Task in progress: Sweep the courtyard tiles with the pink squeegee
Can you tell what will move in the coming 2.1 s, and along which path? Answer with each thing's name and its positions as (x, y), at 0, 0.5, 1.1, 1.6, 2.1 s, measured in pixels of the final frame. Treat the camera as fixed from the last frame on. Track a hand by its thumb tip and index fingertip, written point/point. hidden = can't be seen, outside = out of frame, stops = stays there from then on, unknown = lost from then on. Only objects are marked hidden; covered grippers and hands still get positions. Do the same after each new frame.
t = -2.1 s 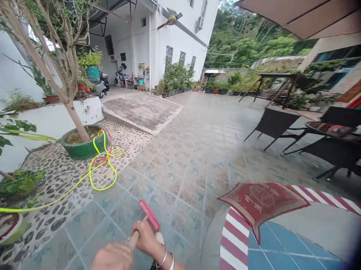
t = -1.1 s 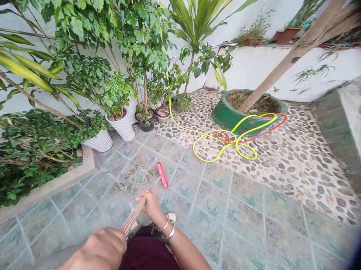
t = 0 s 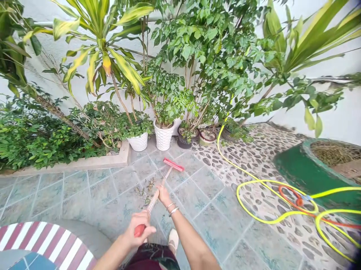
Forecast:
pink long-handled squeegee: (174, 165) (158, 189) (130, 177) (131, 181) (141, 211)
small pile of dry leaves: (147, 190) (149, 197) (132, 203) (132, 203) hidden
left hand: (156, 229)/(147, 234) outside (130, 232)/(129, 236) (126, 257)/(124, 249) outside/(111, 264)
right hand: (159, 192)/(155, 188) (137, 219)/(134, 220) (123, 207)/(124, 209) (122, 207)/(128, 211) (137, 214)/(141, 217)

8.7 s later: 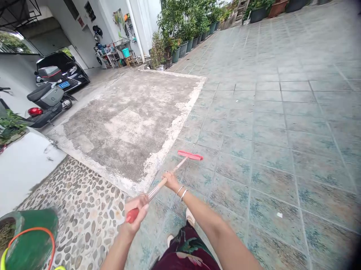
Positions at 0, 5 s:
pink long-handled squeegee: (190, 156) outside
left hand: (148, 205)/(141, 216) outside

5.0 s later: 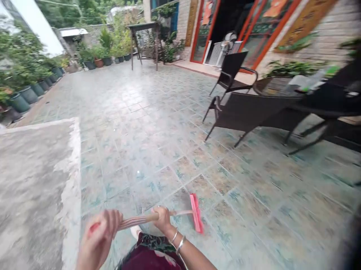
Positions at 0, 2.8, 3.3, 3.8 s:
pink long-handled squeegee: (196, 213) (16, 123) outside (28, 103)
left hand: (101, 217)/(97, 238) outside outside (9, 113)/(15, 116)

